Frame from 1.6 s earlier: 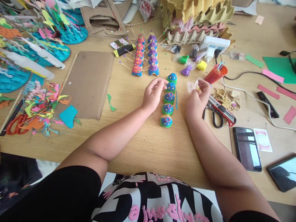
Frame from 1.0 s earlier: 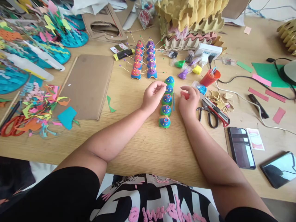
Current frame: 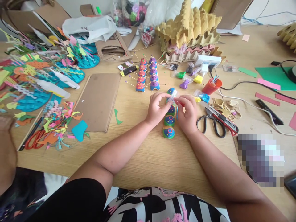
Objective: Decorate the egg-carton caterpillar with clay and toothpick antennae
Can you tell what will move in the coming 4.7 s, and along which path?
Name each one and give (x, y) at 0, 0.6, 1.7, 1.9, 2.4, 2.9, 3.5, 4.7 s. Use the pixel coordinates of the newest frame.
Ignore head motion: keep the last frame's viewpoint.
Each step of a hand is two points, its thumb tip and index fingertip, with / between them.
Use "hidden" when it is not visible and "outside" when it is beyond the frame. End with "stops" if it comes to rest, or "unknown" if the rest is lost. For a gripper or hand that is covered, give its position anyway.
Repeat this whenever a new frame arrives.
small plastic bag of red clay: (175, 98) (179, 102) stops
left hand: (173, 101)/(170, 97) (175, 104)/(174, 97) (175, 103)/(172, 103) (172, 101)/(172, 100) (175, 104)/(174, 100) (175, 104)/(174, 102) (173, 101)/(172, 102) (174, 104)/(171, 92)
right hand: (179, 103)/(174, 100) (181, 103)/(175, 100) (174, 104)/(176, 97) (176, 103)/(177, 99) (176, 106)/(177, 104) (176, 107)/(177, 105) (174, 106)/(174, 103) (174, 104)/(176, 101)

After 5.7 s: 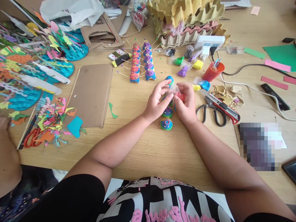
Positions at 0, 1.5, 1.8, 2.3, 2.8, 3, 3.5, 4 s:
tiny piece of red clay: hidden (170, 96) (170, 95) (170, 93) (176, 89) (179, 89) (178, 89) (176, 95)
left hand: (172, 95)/(170, 81) (155, 85)/(172, 96) (156, 86)/(173, 95) (154, 84)/(170, 94) (150, 83)/(169, 92) (150, 83)/(168, 92) (151, 83)/(169, 92) (173, 93)/(174, 92)
right hand: (172, 95)/(176, 86) (168, 99)/(174, 87) (168, 98)/(175, 86) (170, 95)/(177, 85) (177, 91)/(174, 90) (182, 89)/(176, 92) (178, 89)/(178, 92) (182, 89)/(176, 97)

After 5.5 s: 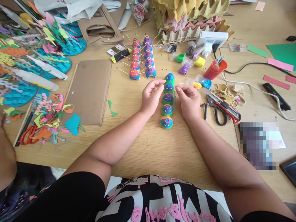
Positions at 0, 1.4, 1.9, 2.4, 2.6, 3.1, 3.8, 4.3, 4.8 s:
tiny piece of red clay: (176, 88) (177, 87) (178, 91) (178, 91) (179, 91) hidden hidden (173, 81) (172, 83)
left hand: (164, 83)/(164, 82) (163, 83)/(164, 82) (164, 83)/(165, 83) (162, 82)/(164, 81) (162, 81)/(164, 81) (163, 80)/(165, 82) (155, 73)/(155, 73) (169, 80)/(169, 78) (172, 85)/(173, 84)
right hand: (176, 86)/(175, 88) (179, 83)/(176, 94) (184, 80)/(177, 95) (181, 81)/(177, 96) (184, 80)/(178, 95) (180, 80)/(176, 95) (193, 70)/(185, 84) (175, 77)/(172, 89) (174, 78)/(172, 93)

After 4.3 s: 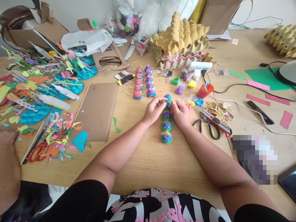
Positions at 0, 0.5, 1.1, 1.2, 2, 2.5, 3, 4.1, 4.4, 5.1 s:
left hand: (166, 102)/(166, 100) (169, 106)/(170, 104) (167, 102)/(167, 102) (167, 102)/(168, 102) (169, 106)/(171, 103) (167, 102)/(167, 103) (165, 101)/(166, 104) (166, 102)/(167, 102) (169, 105)/(169, 103) (169, 104)/(168, 105)

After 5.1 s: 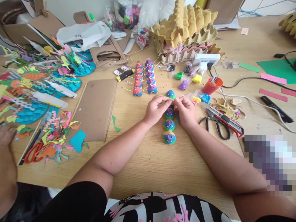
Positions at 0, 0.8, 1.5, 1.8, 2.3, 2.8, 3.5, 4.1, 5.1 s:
left hand: (172, 100)/(172, 102) (168, 96)/(169, 96) (173, 101)/(172, 96) (173, 102)/(173, 101) (171, 104)/(173, 100) (171, 100)/(172, 101) (167, 95)/(169, 101) (173, 101)/(173, 101) (169, 97)/(168, 102)
right hand: (176, 97)/(176, 106) (174, 98)/(174, 103) (177, 96)/(174, 105) (178, 96)/(174, 106) (177, 96)/(173, 105) (178, 96)/(173, 105) (173, 99)/(171, 102) (175, 98)/(174, 106) (169, 102)/(167, 99)

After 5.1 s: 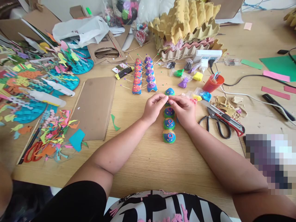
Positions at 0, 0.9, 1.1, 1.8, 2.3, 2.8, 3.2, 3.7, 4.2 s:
right hand: (169, 101)/(167, 97) (177, 95)/(173, 106) (174, 97)/(173, 109) (170, 100)/(169, 96) (169, 100)/(167, 98) (173, 97)/(170, 105) (170, 99)/(169, 97) (170, 100)/(167, 103) (172, 98)/(169, 106)

